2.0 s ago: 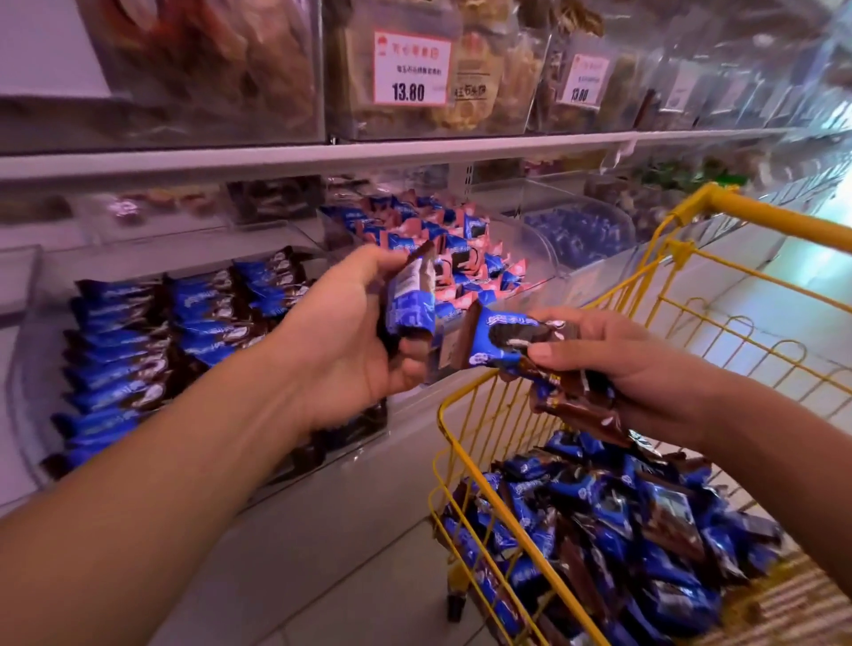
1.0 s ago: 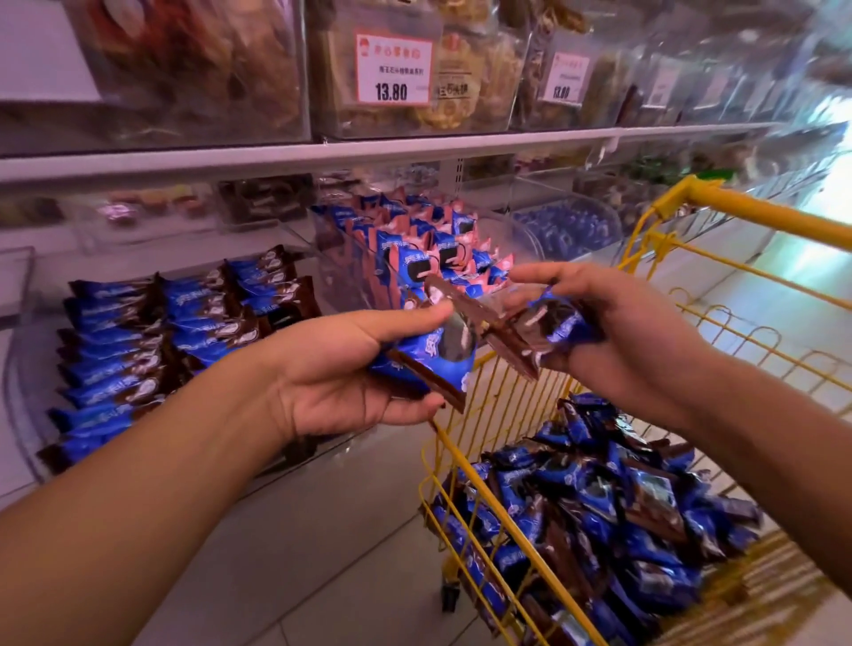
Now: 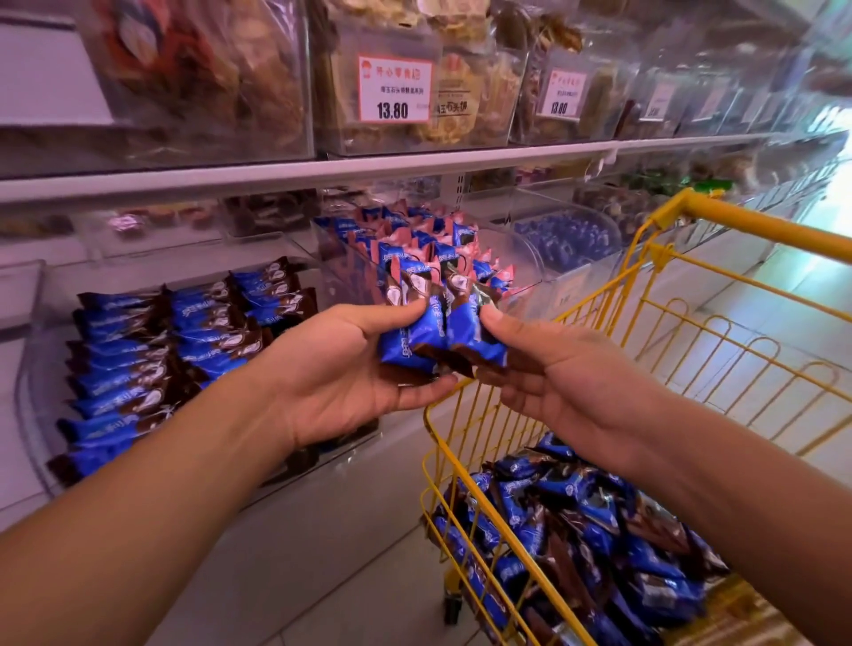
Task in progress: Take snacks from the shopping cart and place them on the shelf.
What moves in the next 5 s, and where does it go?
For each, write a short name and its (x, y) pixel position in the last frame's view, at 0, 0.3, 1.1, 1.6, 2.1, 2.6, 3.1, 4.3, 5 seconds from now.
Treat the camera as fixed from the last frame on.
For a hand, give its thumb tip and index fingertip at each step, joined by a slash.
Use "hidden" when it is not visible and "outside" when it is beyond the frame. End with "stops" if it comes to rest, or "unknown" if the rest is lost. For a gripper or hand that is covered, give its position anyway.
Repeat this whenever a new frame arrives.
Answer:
bunch of blue and brown snack packets: (439, 329) (440, 351) (304, 291) (274, 320) (293, 318) stops
bunch of blue and brown snack packets: hidden hidden hidden hidden hidden hidden hidden (627, 376) (503, 333)
left hand: (428, 311)/(457, 317) (458, 363)/(469, 334) (255, 267)/(255, 276) (250, 364)/(236, 325) (264, 371)/(249, 321) (387, 290)/(361, 304) (565, 564)/(569, 470) (623, 332)/(663, 404) (508, 334)/(550, 334)
right hand: (484, 320)/(474, 336) (471, 353)/(474, 313) (318, 327)/(309, 269) (284, 350)/(263, 293) (296, 345)/(281, 292) (463, 320)/(480, 310) (649, 598)/(633, 528) (616, 397)/(601, 382) (613, 265)/(598, 253)

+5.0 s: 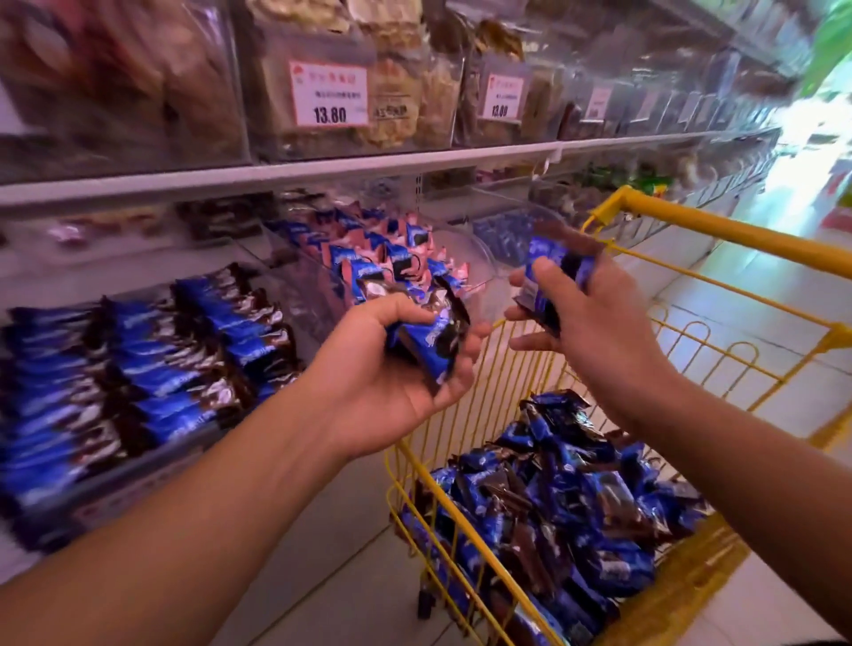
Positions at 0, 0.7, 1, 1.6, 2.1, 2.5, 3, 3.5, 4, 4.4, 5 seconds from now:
bunch of blue and brown snack packets: (439, 326) (389, 332) (397, 334) (401, 360) (396, 363) (378, 417) (273, 289) (256, 356) (255, 344) stops
left hand: (439, 327)/(485, 326) (377, 353)/(435, 330) (358, 328)/(413, 327) (380, 343)/(410, 377) (392, 339)/(424, 365) (347, 500)/(382, 429) (190, 260)/(195, 270) (208, 376)/(198, 363) (213, 375)/(191, 310) (206, 379)/(187, 332) (184, 384)/(169, 345)
right hand: (537, 258)/(524, 247) (406, 386)/(422, 247) (409, 392)/(403, 321) (438, 386)/(442, 331) (420, 374)/(423, 324) (385, 494)/(338, 345) (279, 331)/(240, 264) (253, 394)/(220, 343) (206, 414)/(217, 309) (184, 451)/(190, 341) (168, 438)/(195, 328)

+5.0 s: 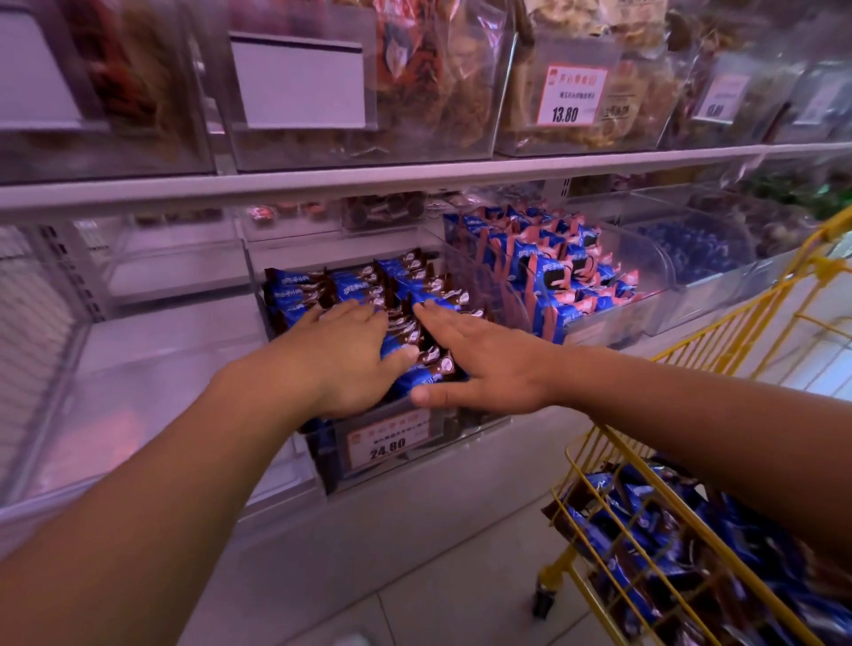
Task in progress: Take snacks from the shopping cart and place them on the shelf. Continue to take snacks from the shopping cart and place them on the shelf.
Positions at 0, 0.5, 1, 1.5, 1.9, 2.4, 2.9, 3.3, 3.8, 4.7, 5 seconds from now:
clear plastic bin with price tag: (160, 393) (160, 393) (160, 393) (160, 393) (160, 393) (148, 453) (160, 433) stops
yellow shopping cart: (745, 459) (745, 459) (745, 459) (745, 459) (745, 459) (745, 459) (745, 459) (775, 448) (687, 462) (638, 483) (638, 483)
left hand: (418, 349)/(391, 315) (390, 432)/(364, 393) (372, 366)/(363, 365) (385, 398)/(382, 385) (202, 478)/(200, 431) (75, 539)/(73, 531) (170, 523)/(154, 480) (631, 484)/(633, 442) (534, 505)/(508, 524) outside/(459, 589) outside/(472, 641)
right hand: (412, 393)/(416, 303) (455, 393)/(461, 377) (433, 362)/(438, 353) (449, 381)/(454, 373) (239, 457)/(224, 406) (205, 489)/(215, 482) (275, 506)/(259, 423) (672, 499)/(723, 563) (577, 583)/(597, 623) outside/(459, 537) (521, 631)/(499, 577)

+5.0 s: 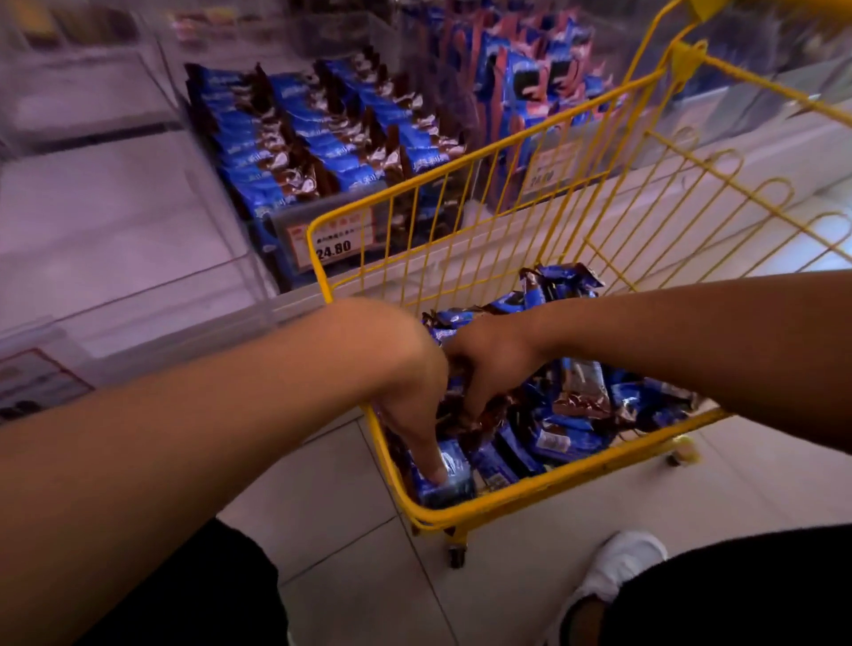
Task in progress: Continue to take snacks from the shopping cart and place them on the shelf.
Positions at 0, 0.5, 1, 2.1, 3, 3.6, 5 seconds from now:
bunch of blue and brown snack packets: hidden hidden (490, 311) (427, 285) (400, 224) (280, 182) (91, 238)
left hand: (453, 468)/(408, 419) (500, 461)/(422, 447) (479, 338)/(455, 347) (447, 198)/(456, 262) (383, 125)/(430, 172) (121, 235)/(150, 125) outside
right hand: (462, 421)/(449, 388) (576, 377)/(546, 342) (581, 323)/(573, 290) (462, 285)/(434, 251) (455, 182)/(410, 119) (127, 233)/outside outside

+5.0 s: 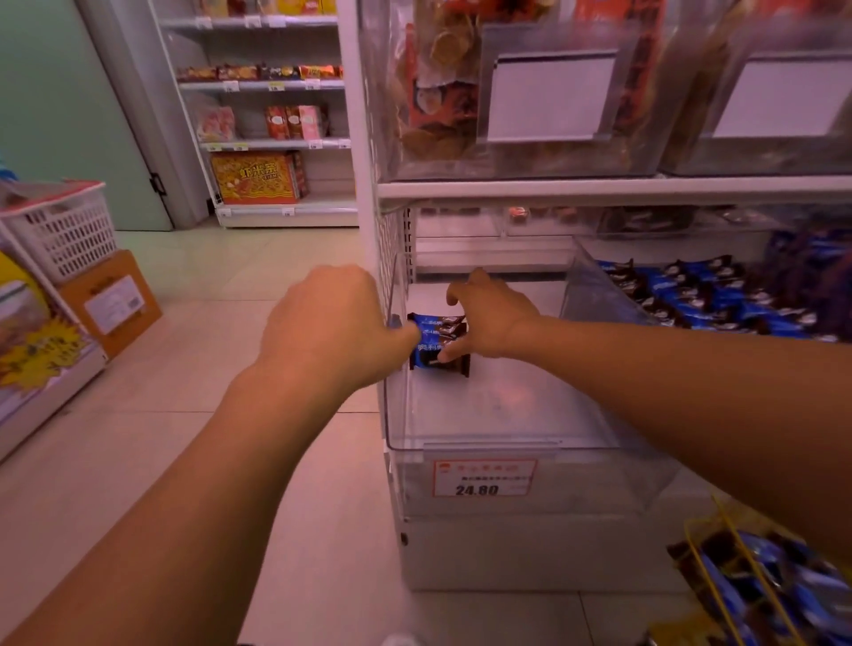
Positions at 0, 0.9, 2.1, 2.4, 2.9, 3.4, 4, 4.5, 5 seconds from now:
left hand: (406, 320)/(375, 331) outside outside outside outside outside outside outside outside
right hand: (439, 360)/(450, 301) outside outside outside outside outside outside outside outside/(790, 336)

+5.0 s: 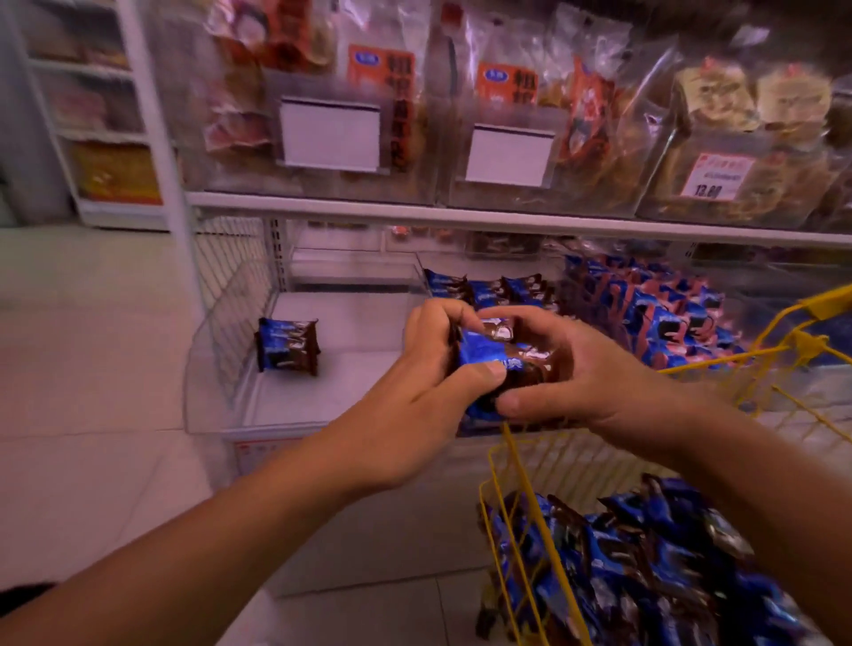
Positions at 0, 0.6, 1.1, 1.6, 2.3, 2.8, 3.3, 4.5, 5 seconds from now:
bunch of blue and brown snack packets: (499, 366) (330, 344) (303, 375) (289, 381) (259, 372) stops
bunch of blue and brown snack packets: hidden hidden hidden hidden hidden hidden (618, 567) (627, 410) (599, 400)
left hand: (499, 365)/(489, 335) (270, 310)/(257, 291) (215, 345)/(191, 357) (226, 304)/(184, 294) (574, 594)/(546, 536) (542, 524)/(546, 514) (561, 525)/(556, 523) (640, 396)/(626, 401) (584, 359)/(607, 383)
right hand: (495, 415)/(476, 324) (291, 367)/(287, 340) (261, 401)/(285, 361) (273, 375)/(310, 341) (721, 581)/(664, 497) (675, 645)/(609, 529) (681, 640)/(603, 548) (633, 427)/(623, 372) (644, 431)/(618, 369)

